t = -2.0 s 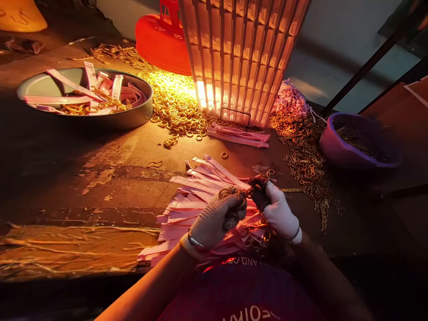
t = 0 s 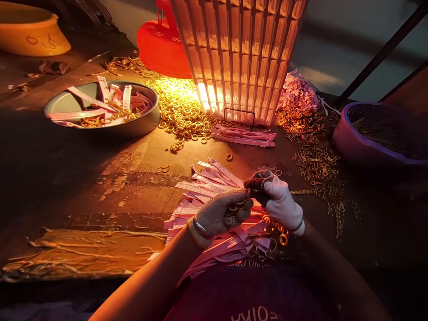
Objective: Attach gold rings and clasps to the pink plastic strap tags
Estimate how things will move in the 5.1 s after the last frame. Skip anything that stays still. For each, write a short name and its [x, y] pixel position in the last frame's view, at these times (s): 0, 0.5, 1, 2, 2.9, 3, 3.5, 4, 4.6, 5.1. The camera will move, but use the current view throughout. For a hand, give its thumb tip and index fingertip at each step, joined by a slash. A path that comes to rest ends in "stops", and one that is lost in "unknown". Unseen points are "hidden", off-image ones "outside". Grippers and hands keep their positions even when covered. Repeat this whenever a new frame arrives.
handful of gold rings: [235, 209] [237, 207] [240, 205] [235, 179] [227, 187] [225, 186] [223, 189] [220, 189] [197, 179] hidden
pink strap tag: hidden hidden hidden hidden hidden hidden hidden [235, 148] [221, 187] [226, 176]
left hand: [250, 194]/[248, 199] [254, 195]/[246, 203] [256, 193]/[250, 194] [245, 168]/[244, 167] [236, 173]/[242, 168] [234, 172]/[241, 167] [232, 174]/[239, 170] [227, 171]/[232, 169] [203, 161]/[208, 158] [239, 188]/[233, 204]
right hand: [251, 190]/[244, 187] [268, 197]/[257, 192] [260, 198]/[262, 196] [264, 151]/[266, 151] [246, 153]/[248, 150] [248, 154]/[249, 152] [243, 149]/[246, 148] [240, 157]/[246, 165] [237, 217]/[242, 223] [257, 201]/[246, 192]

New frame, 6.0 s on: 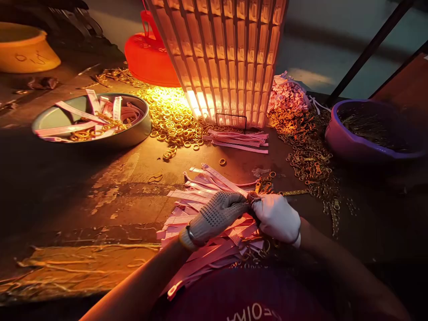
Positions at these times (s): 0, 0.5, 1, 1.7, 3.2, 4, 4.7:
handful of gold rings: hidden hidden [225, 210] [233, 214] [223, 204] [221, 200] [191, 209]
pink strap tag: hidden hidden hidden hidden hidden [222, 179] [220, 239]
left hand: [250, 204]/[246, 217] [224, 203]/[219, 203] [232, 185]/[245, 205] [240, 193]/[244, 205] [226, 182]/[225, 185] [224, 181]/[225, 183] [207, 180]/[208, 185]
right hand: [258, 211]/[255, 212] [273, 206]/[272, 202] [297, 166]/[294, 165] [257, 202]/[248, 190] [238, 179]/[244, 186] [243, 189]/[246, 195] [240, 227]/[231, 223]

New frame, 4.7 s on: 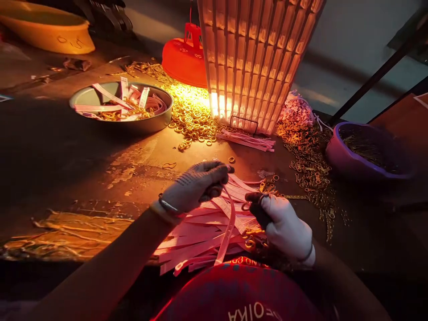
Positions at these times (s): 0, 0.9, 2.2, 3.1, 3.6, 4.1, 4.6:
handful of gold rings: [213, 190] hidden hidden hidden hidden hidden [225, 191]
pink strap tag: [230, 223] [220, 238] [241, 198] hidden hidden hidden hidden
left hand: [230, 167]/[228, 173] [253, 196]/[245, 203] unknown
right hand: [253, 210]/[244, 207] [265, 202]/[258, 199] [288, 216]/[285, 215] [283, 181]/[280, 177] [253, 209]/[250, 204] [256, 204]/[259, 212] [263, 155]/[262, 156]

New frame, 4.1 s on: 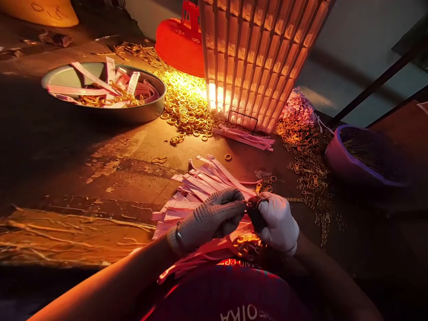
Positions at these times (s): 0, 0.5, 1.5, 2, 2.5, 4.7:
handful of gold rings: hidden [219, 193] [194, 178] hidden hidden [214, 160]
pink strap tag: hidden hidden [225, 204] [225, 174] [229, 177] [241, 183]
left hand: [249, 203]/[239, 213] [235, 173]/[238, 179] [209, 158]/[212, 155] [238, 190]/[225, 206] [246, 208]/[238, 217] [220, 150]/[228, 157]
right hand: [252, 210]/[255, 219] [262, 154]/[260, 155] unknown

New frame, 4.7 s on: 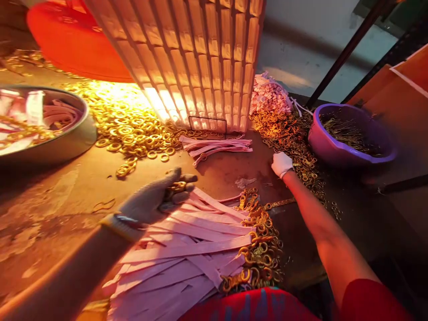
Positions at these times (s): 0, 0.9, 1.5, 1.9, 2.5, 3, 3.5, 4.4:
handful of gold rings: [177, 189] [210, 232] hidden hidden hidden hidden hidden hidden
small bundle of pink straps: [217, 146] [217, 146] [217, 146] [217, 146] [210, 146] [224, 167] stops
left hand: [182, 173]/[195, 179] [228, 210]/[230, 217] [238, 226]/[230, 239] [220, 222]/[213, 234] [196, 198]/[208, 194] [200, 198]/[206, 201] [205, 199]/[213, 201] unknown
right hand: [269, 163]/[274, 160] [245, 201]/[234, 188] [242, 223]/[243, 228] [226, 226]/[233, 231] [209, 144]/[212, 140] [234, 190]/[230, 188] [230, 188]/[233, 190] [250, 197]/[246, 192]

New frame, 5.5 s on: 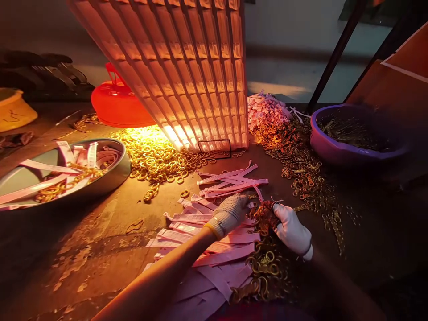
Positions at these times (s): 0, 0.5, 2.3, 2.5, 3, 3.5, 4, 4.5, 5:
handful of gold rings: hidden hidden [204, 262] [219, 271] [216, 273] [223, 287] [222, 284] [220, 282] [219, 279]
pink strap tag: [246, 202] [236, 215] [231, 217] hidden hidden hidden hidden hidden hidden
gold clasp: hidden hidden hidden [287, 171] [259, 231] [246, 244] [253, 238] [255, 229] [249, 235]
left hand: [254, 209]/[250, 210] [242, 214]/[233, 227] [221, 246]/[224, 225] [240, 256]/[246, 230] [234, 242]/[239, 234] [242, 250]/[246, 262] [243, 254]/[249, 239] [231, 264]/[241, 245] [241, 252]/[235, 271]
right hand: [272, 219]/[261, 210] [257, 229]/[252, 227] [296, 177]/[293, 176] [294, 176]/[291, 173] [262, 246]/[251, 236] [249, 259]/[239, 246] [251, 250]/[251, 233] [251, 244]/[252, 232] [252, 258]/[240, 241]

